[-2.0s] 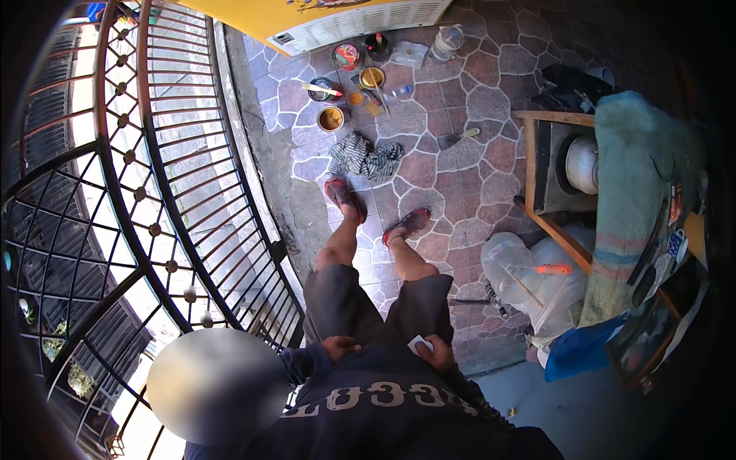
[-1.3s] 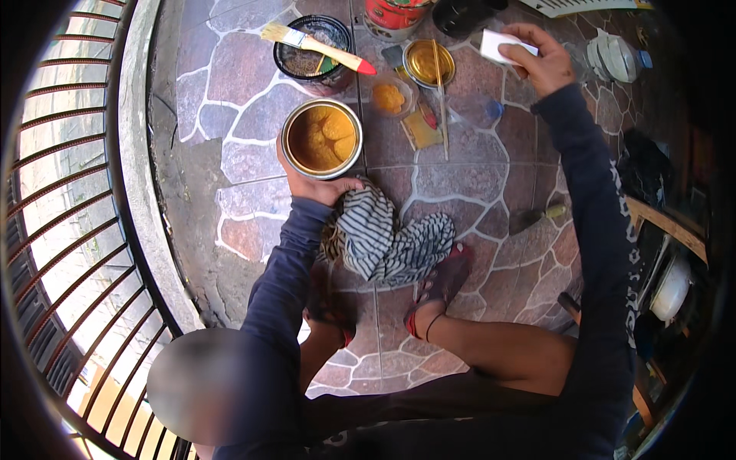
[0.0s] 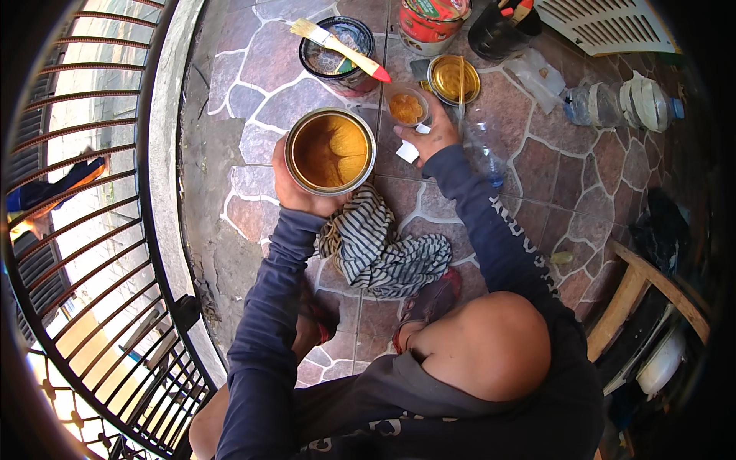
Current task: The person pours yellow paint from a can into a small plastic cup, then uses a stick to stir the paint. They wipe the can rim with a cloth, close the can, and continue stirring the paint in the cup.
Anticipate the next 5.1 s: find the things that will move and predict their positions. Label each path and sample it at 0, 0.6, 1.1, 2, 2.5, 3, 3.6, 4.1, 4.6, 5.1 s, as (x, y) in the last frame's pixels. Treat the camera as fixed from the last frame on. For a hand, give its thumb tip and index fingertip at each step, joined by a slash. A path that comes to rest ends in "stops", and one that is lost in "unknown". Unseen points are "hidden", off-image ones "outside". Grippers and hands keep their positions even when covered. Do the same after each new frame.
red can of yellow paint: (330, 152) (342, 159) (339, 154) (354, 137) (360, 136) (363, 135) (370, 134) (372, 133) stops
small clear plastic cup: (407, 108) (422, 170) (416, 138) (407, 143) stops
folded white paper card: (412, 145) (429, 206) (421, 176) (421, 194) (425, 198) (429, 182) (422, 183) stops
left hand: (355, 176)/(318, 128) (361, 185)/(314, 131) (355, 182)/(308, 126) (364, 158)/(316, 115) (368, 159)/(318, 110) (366, 157)/(324, 106) (373, 155)/(333, 104) (375, 154)/(340, 102) stops
right hand: (393, 133)/(419, 95) (415, 191)/(433, 151) (402, 163)/(424, 122) (408, 186)/(423, 158) (414, 201)/(423, 171) (418, 182)/(426, 154) stops

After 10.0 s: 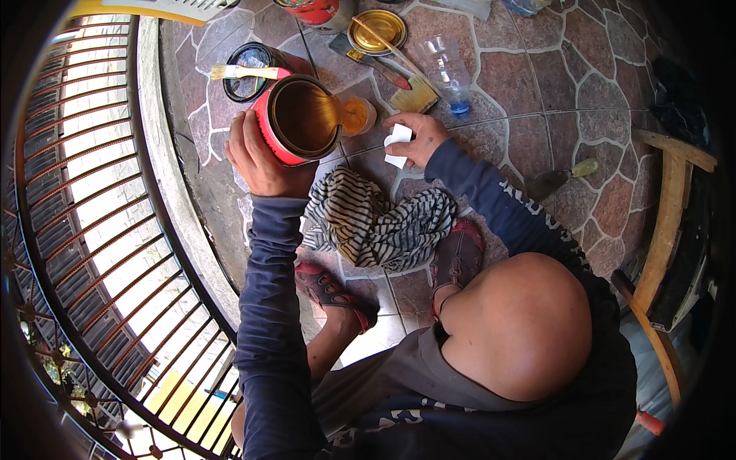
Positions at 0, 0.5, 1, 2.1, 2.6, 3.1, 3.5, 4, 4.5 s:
folded white paper card: (398, 145) (398, 144) (399, 143) (400, 95) (355, 77) (350, 76) (349, 76) (345, 76) (337, 82)
right hand: (387, 150)/(385, 126) (387, 149)/(384, 126) (388, 148)/(386, 125) (395, 96)/(389, 79) (349, 75)/(344, 61) (342, 78)/(336, 64) (343, 75)/(334, 63) (339, 77)/(329, 61) (332, 81)/(321, 67)

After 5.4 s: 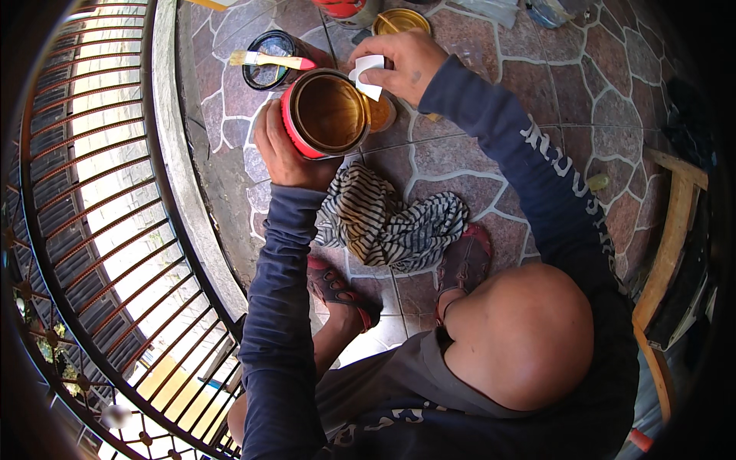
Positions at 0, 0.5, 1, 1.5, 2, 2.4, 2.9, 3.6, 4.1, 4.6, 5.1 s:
folded white paper card: (368, 76) (361, 93) (368, 94) (371, 95) (377, 97) (381, 93) (360, 84) (371, 94) (350, 100) (361, 109) (370, 71)
right hand: (363, 74)/(353, 61) (358, 91)/(345, 78) (361, 95)/(353, 78) (373, 95)/(363, 84) (380, 95)/(373, 81) (381, 89)/(374, 71) (360, 79)/(349, 64) (371, 94)/(362, 81) (362, 97)/(346, 88) (380, 115)/(366, 114) (381, 70)/(370, 56)

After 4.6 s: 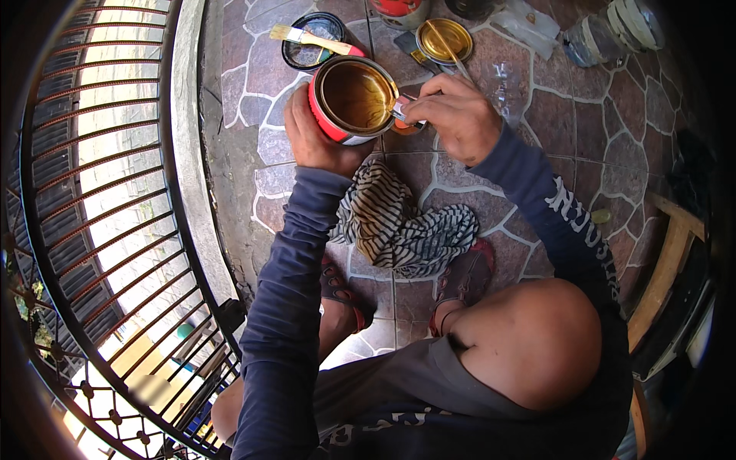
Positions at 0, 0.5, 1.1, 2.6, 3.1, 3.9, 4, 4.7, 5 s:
red can of yellow paint: (353, 100) (357, 101) (355, 102) (356, 103) (353, 103) (349, 98) (348, 96) (344, 96) (340, 94)
folded white paper card: (403, 109) (417, 74) (400, 66) (400, 86) (400, 102) (390, 93) (377, 100) (392, 114) (420, 62)
right hand: (420, 118)/(408, 114) (429, 75)/(420, 59) (405, 68)/(406, 52) (401, 79)/(397, 66) (400, 91)/(399, 88) (406, 91)/(392, 77) (402, 101)/(383, 89) (424, 110)/(398, 106) (429, 64)/(426, 47)

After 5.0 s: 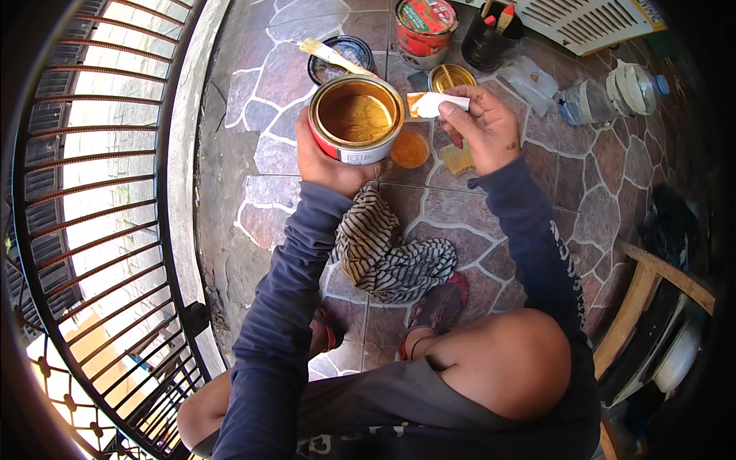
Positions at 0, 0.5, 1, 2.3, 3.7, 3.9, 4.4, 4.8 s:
red can of yellow paint: (357, 118) (352, 116) (349, 116) (325, 134) (325, 140) (316, 138) (314, 139) (302, 142)
folded white paper card: (436, 105) (417, 107) (415, 115) (423, 75) (395, 123) (347, 172) (351, 179) (337, 142)
left hand: (391, 160)/(326, 99) (388, 164)/(344, 98) (387, 156)/(329, 100) (354, 201)/(315, 107) (371, 188)/(295, 110) (369, 176)/(279, 115) (354, 176)/(268, 130) (347, 166)/(248, 148)
right hand: (444, 108)/(444, 92) (423, 105)/(415, 94) (417, 115)/(415, 103) (433, 82)/(420, 65) (428, 120)/(407, 98) (395, 161)/(352, 155) (397, 171)/(351, 168) (344, 140)/(354, 124)

